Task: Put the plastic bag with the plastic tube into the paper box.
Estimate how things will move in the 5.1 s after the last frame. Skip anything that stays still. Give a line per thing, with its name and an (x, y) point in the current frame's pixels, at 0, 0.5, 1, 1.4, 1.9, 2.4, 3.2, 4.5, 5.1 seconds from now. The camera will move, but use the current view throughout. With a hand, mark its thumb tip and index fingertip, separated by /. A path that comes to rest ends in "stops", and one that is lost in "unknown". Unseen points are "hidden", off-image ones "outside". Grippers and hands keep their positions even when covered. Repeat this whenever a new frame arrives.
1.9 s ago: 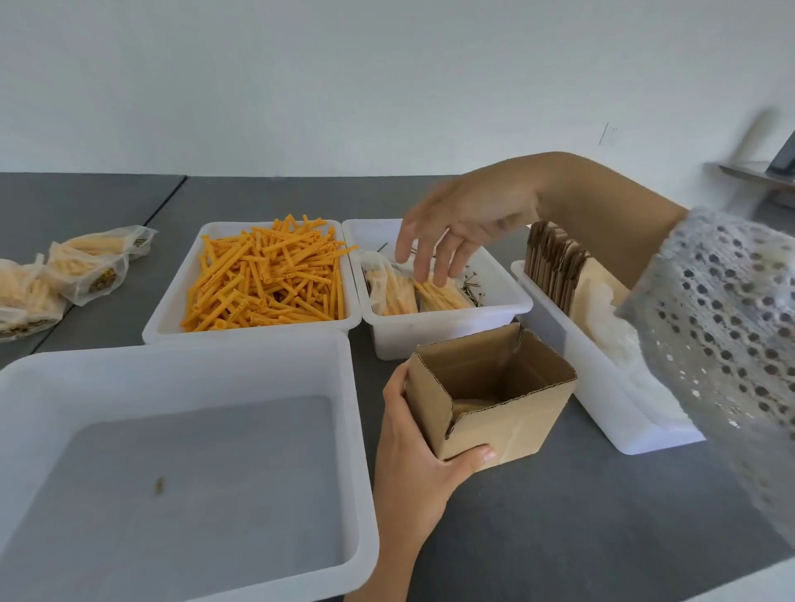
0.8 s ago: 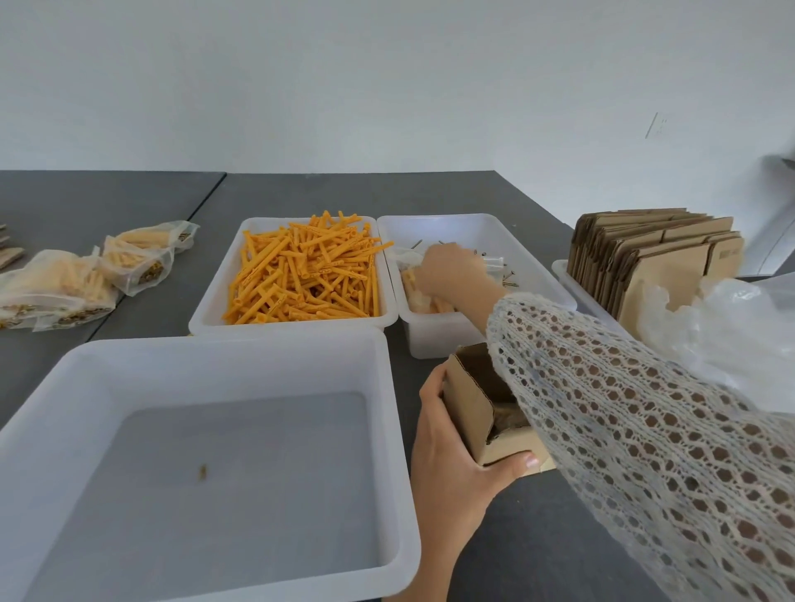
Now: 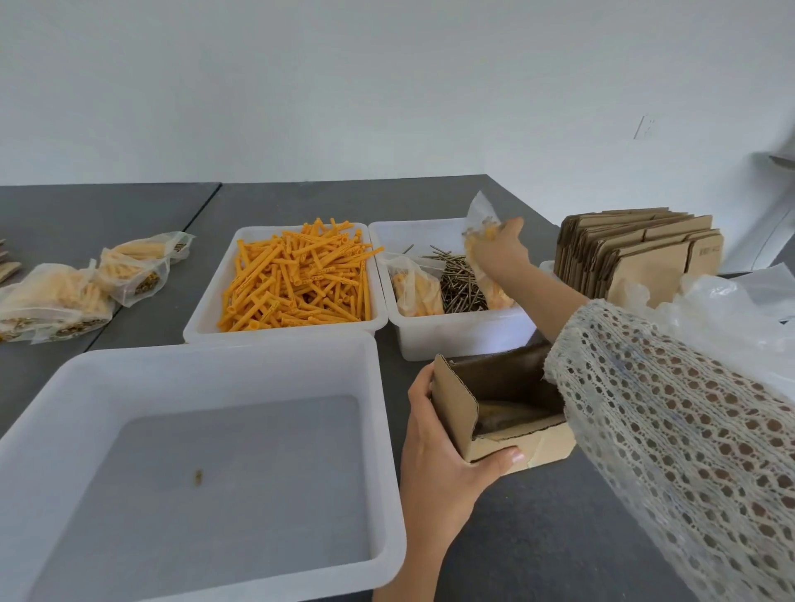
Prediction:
small brown cardboard box: (503, 410) (530, 413) (519, 436) (514, 433) (514, 423) (542, 400) (599, 378) (664, 356) (664, 356)
small brown cardboard box: (665, 269) (665, 269) (665, 269) (665, 269) (665, 269) (665, 269) (665, 269) (665, 274) (704, 203)
clear plastic bag of yellow tubes and screws: (487, 254) (503, 227) (502, 327) (524, 377) (470, 405) (475, 400) (544, 338) stops
left hand: (530, 448)/(449, 361) (530, 451)/(449, 362) (532, 454)/(449, 363) (528, 453)/(449, 364) (530, 454)/(443, 362) (532, 460)/(448, 366) (498, 416)/(437, 364) (518, 377)/(477, 367) (505, 444)/(473, 416)
right hand: (484, 234)/(502, 227) (500, 186)/(480, 201) (478, 352)/(499, 297) (534, 406)/(498, 367) (497, 412)/(442, 394) (507, 493)/(492, 449) (640, 423)/(593, 392) (706, 219)/(692, 221) outside

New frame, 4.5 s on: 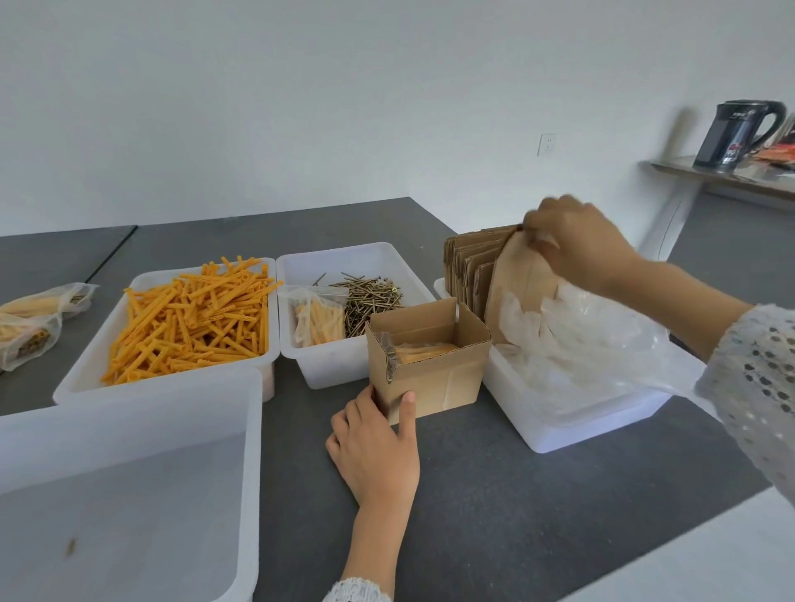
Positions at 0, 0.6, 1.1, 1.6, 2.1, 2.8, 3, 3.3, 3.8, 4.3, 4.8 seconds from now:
small brown cardboard box: (522, 283) (484, 232) (377, 464) (409, 465) (402, 479) (378, 483) (378, 480) (378, 486) (385, 489) (400, 485) (389, 483)
left hand: (404, 392)/(374, 387) (367, 461)/(341, 438) (309, 556)/(309, 508) (314, 504)/(306, 459) (352, 494)/(295, 411) (320, 470)/(320, 415) (321, 476)/(305, 415) (319, 475)/(301, 416) (319, 472)/(358, 450) (357, 463)/(404, 459) (501, 482)/(444, 356)
right hand: (540, 235)/(532, 237) (599, 162)/(578, 171) (466, 507)/(460, 475) (512, 455)/(500, 407) (480, 492)/(480, 436) (441, 447)/(421, 424) (433, 448)/(419, 418) (432, 443)/(444, 373) (438, 436)/(399, 437) (439, 431)/(397, 430) (456, 464)/(426, 411)

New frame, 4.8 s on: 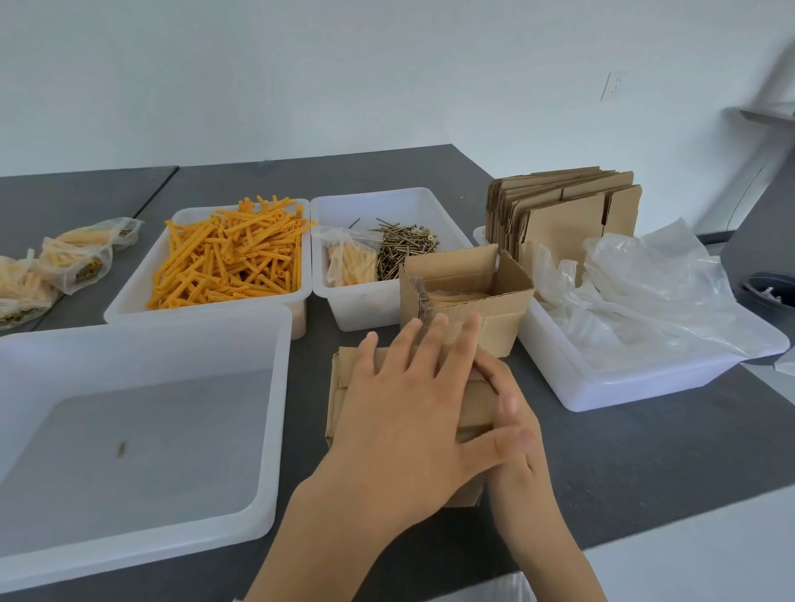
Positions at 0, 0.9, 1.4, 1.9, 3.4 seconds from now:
small brown cardboard box: (416, 420) (462, 402) (472, 420) (439, 406) (391, 415)
left hand: (537, 427)/(483, 297) (375, 421)/(340, 364) (414, 470)/(365, 377) (444, 454)/(355, 340) (430, 448)/(344, 341)
right hand: (488, 408)/(458, 355) (433, 523)/(485, 391) (467, 495)/(513, 398) (544, 480)/(497, 406) (343, 248)/(372, 213)

